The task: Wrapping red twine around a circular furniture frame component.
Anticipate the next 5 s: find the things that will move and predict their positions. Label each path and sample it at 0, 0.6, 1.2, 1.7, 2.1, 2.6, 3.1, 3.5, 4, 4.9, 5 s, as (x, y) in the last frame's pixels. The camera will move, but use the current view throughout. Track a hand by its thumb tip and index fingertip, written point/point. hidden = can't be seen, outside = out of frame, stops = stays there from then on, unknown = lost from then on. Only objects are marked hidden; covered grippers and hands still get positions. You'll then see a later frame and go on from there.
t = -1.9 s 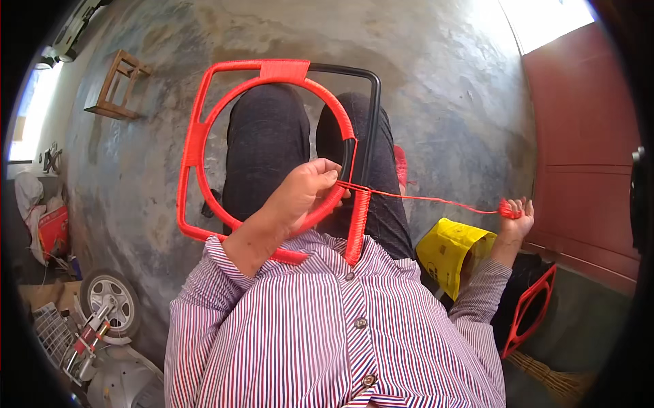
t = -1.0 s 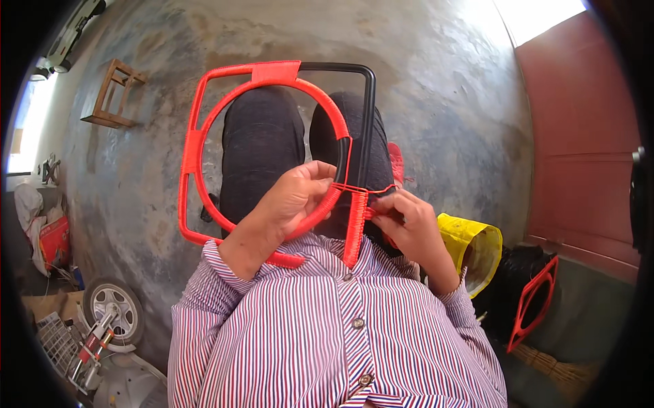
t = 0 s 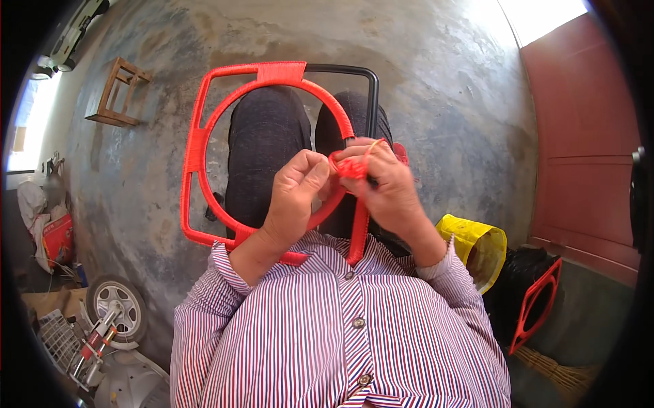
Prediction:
bundle of red twine: (352, 167) (488, 175) (420, 199) (420, 191) (342, 175) (326, 158) (325, 162) (327, 160) (324, 160) (481, 162) (462, 162)
left hand: (323, 163)/(331, 170) (335, 155)/(352, 152) (338, 170)/(347, 170) (337, 179)/(336, 177) (323, 152)/(333, 146) (337, 174)/(344, 154) (332, 169)/(341, 161) (335, 169)/(344, 160) (334, 165)/(343, 158) (336, 171)/(347, 168) (336, 170)/(348, 169)
right hand: (351, 177)/(347, 162) (489, 161)/(481, 160) (408, 196)/(408, 206) (410, 191)/(407, 192) (350, 178)/(341, 155) (374, 185)/(378, 176) (396, 163)/(394, 159) (376, 177)/(375, 171) (370, 182)/(368, 168) (492, 157)/(481, 154) (468, 156)/(457, 153)

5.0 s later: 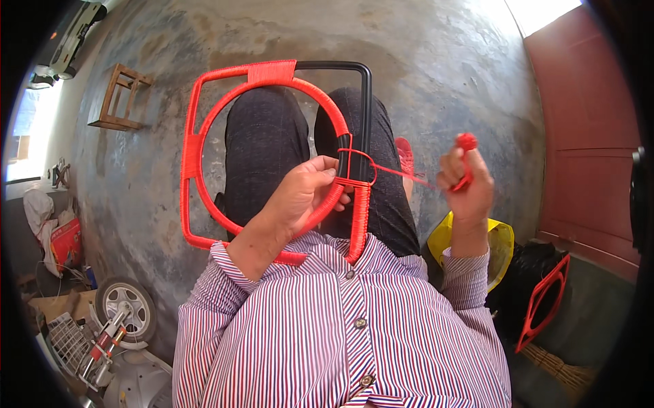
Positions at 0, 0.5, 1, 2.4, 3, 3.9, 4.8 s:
bundle of red twine: (465, 158) (392, 167) (394, 161) (438, 204) (434, 176) (389, 173) (392, 195)
left hand: (334, 169)/(346, 167) (330, 168)/(341, 166) (331, 171)/(339, 170) (341, 180)/(340, 175) (327, 173)/(338, 170) stops
right hand: (470, 152)/(459, 148) (373, 171)/(379, 168) (382, 176)/(383, 167) (420, 217)/(421, 206) (421, 173)/(414, 166) (372, 181)/(377, 182) (396, 205)/(388, 191)

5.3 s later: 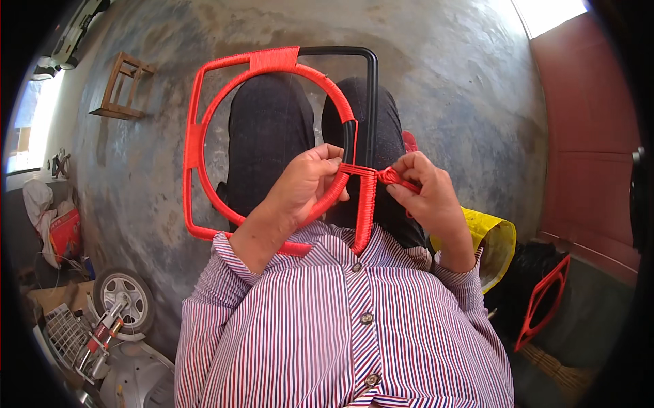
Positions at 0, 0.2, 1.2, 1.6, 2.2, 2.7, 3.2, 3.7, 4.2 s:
bundle of red twine: (394, 178) (395, 201) (381, 188) (382, 187) (383, 187) (387, 184) (343, 156) (335, 150) (335, 148)
left hand: (338, 160)/(348, 156) (339, 159)/(349, 155) (341, 164)/(349, 159) (342, 166)/(352, 162) (340, 165)/(359, 161) (339, 161)/(350, 160) (334, 153)/(340, 148) (325, 146)/(330, 142) (322, 146)/(328, 141)
right hand: (390, 187)/(399, 168) (387, 208)/(390, 190) (375, 191)/(379, 150) (376, 188)/(378, 149) (375, 190)/(375, 150) (376, 188)/(380, 147) (388, 170)/(396, 134) (386, 160)/(390, 132) (372, 165)/(393, 118)

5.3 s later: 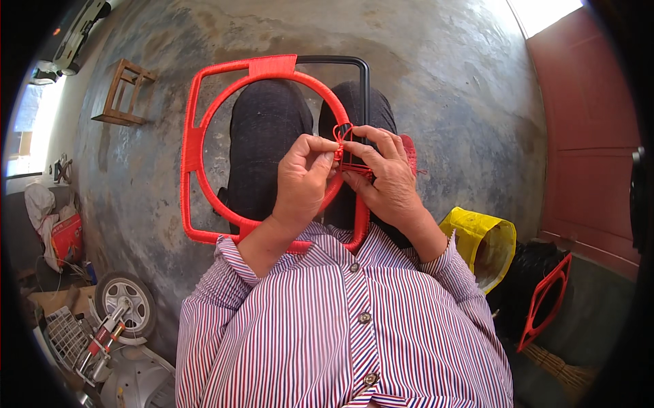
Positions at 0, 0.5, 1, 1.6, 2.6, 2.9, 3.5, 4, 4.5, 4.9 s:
bundle of red twine: (339, 150) (341, 150) (342, 152) (352, 161) (356, 164) (357, 166) (360, 164) stops
left hand: (331, 153)/(337, 149) (330, 154)/(335, 151) (335, 156)/(341, 154) (349, 167)/(353, 157) (351, 164)/(348, 156) stops
right hand: (348, 177)/(350, 145) (350, 177)/(355, 154) (358, 178)/(361, 158) (356, 173)/(357, 155) (371, 177)/(358, 152) (365, 173)/(356, 153) (365, 172)/(365, 159) (364, 171)/(366, 157) (362, 172)/(363, 155) (379, 165)/(372, 142)

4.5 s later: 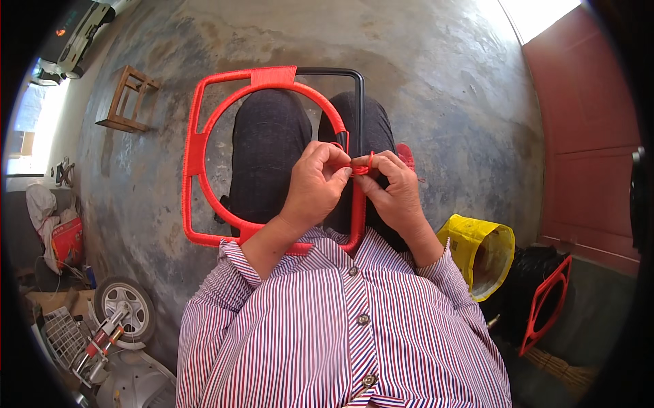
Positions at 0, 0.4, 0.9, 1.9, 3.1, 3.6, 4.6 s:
bundle of red twine: (359, 168) (357, 166) (358, 171) (437, 165) (404, 188) (398, 214) (355, 130)
left hand: (348, 170)/(345, 162) (347, 168)/(344, 161) (348, 171)/(345, 165) (350, 166)/(354, 157) (336, 184)/(347, 187) (334, 186)/(343, 191) (314, 143)/(319, 130)
right hand: (360, 178)/(360, 161) (375, 171)/(369, 149) (361, 176)/(360, 161) (455, 142)/(449, 152) (385, 193)/(405, 208) (378, 219)/(400, 224) (365, 139)/(351, 114)

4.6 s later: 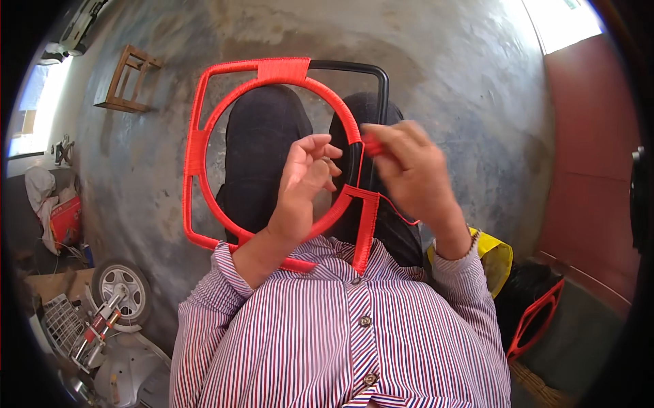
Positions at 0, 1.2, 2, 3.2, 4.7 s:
bundle of red twine: (374, 147) (521, 216) (475, 187) (342, 159) (486, 181)
left hand: (328, 161)/(334, 142) (346, 175)/(357, 169) (349, 180)/(355, 174) (331, 168)/(333, 157) (348, 162)/(362, 148)
right hand: (384, 157)/(372, 129) (541, 209)/(539, 198) (463, 173)/(464, 169) (385, 167)/(394, 131) (487, 159)/(480, 163)

